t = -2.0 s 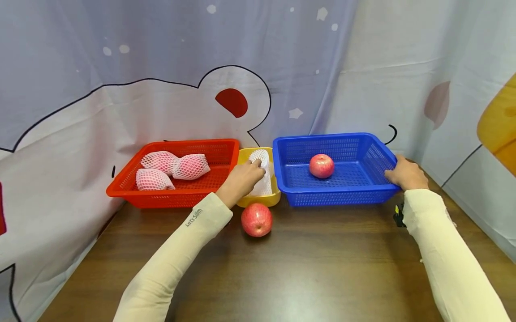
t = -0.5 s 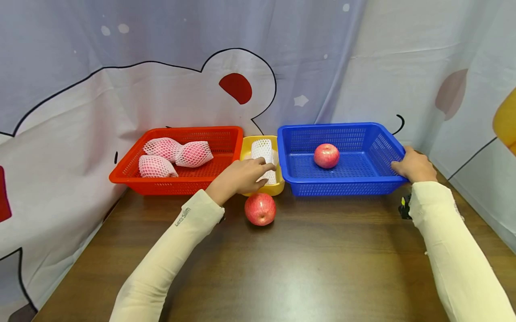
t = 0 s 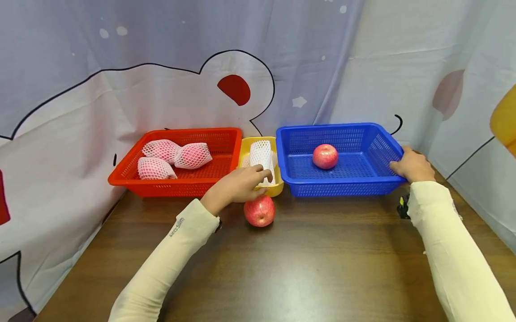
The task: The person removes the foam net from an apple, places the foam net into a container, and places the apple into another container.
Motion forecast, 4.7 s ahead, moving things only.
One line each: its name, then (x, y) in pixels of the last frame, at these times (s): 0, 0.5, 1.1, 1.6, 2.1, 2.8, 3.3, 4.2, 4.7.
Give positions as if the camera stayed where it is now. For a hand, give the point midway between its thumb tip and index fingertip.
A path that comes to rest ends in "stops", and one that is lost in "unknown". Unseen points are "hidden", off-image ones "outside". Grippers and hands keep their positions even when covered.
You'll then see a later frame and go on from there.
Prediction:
red-yellow apple: (259, 211) (259, 211) (263, 217) (266, 218) (266, 219) (268, 221) (268, 225) (269, 229) (283, 201)
left hand: (269, 186) (272, 202) (277, 214) (279, 219) (280, 221) (279, 224) (279, 231) (280, 233) (295, 204)

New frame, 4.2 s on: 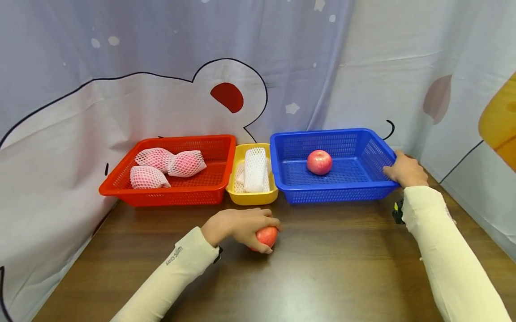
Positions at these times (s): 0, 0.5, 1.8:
red-yellow apple: (264, 236) (277, 208) hidden
left hand: (275, 240) (289, 210) unknown

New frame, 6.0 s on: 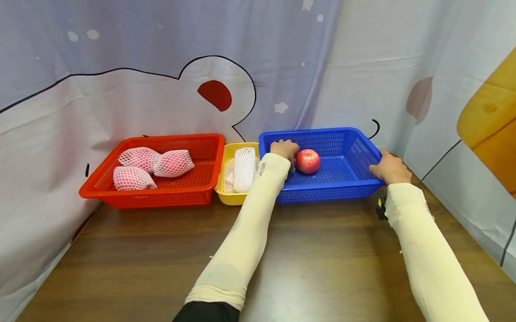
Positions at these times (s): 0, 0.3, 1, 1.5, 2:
left hand: (293, 163) (295, 161) (299, 155) (303, 146) unknown

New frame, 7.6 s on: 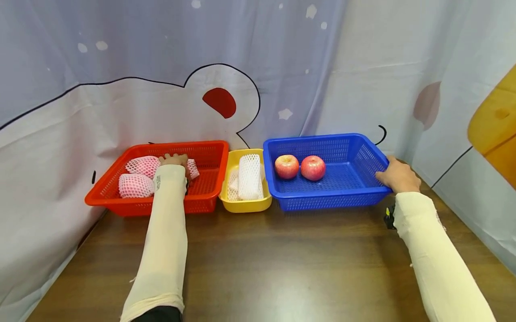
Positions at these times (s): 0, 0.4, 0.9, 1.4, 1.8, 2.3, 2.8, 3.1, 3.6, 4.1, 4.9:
pinkish-red apple: hidden hidden (184, 168) (184, 166) (182, 159) (176, 154) (179, 150) (180, 149) (184, 149) (194, 151) (207, 163)
white foam net: hidden hidden (191, 167) (190, 165) (186, 158) (178, 156) (181, 152) (181, 151) (185, 152) (196, 153) (209, 165)

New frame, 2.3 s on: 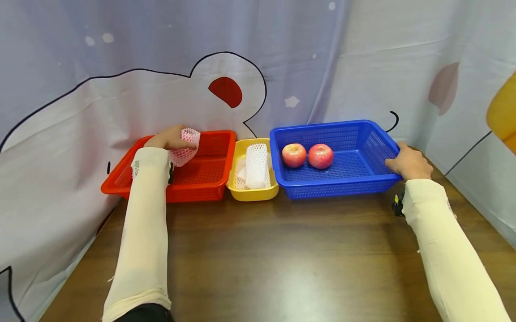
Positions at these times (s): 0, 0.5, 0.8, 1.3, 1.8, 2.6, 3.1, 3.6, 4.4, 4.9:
pinkish-red apple: (184, 146) (187, 141) (187, 140) (191, 141) (201, 142) (213, 154) (225, 172) (234, 194) (251, 226) (255, 233)
white foam net: (186, 148) (189, 144) (189, 143) (193, 144) (203, 144) (216, 156) (228, 173) (235, 196) (252, 227) (256, 234)
left hand: (194, 140) (196, 134) (195, 134) (198, 133) (208, 138) (221, 151) (232, 169) (242, 191) (258, 222) (263, 227)

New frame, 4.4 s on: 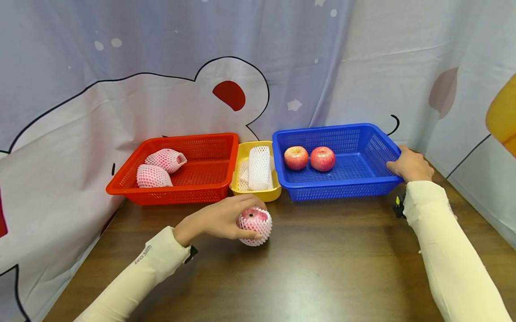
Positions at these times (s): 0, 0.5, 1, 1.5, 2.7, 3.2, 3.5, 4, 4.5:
pinkish-red apple: (254, 226) (259, 233) (260, 238) (260, 239) (257, 247) (258, 243) stops
white foam net: (256, 227) (259, 234) (261, 238) (261, 239) (259, 244) (260, 236) (260, 225) (260, 208) (255, 181)
left hand: (261, 222) (266, 228) (267, 231) (265, 232) (260, 230) (263, 220) (264, 210) (262, 194) (254, 179)

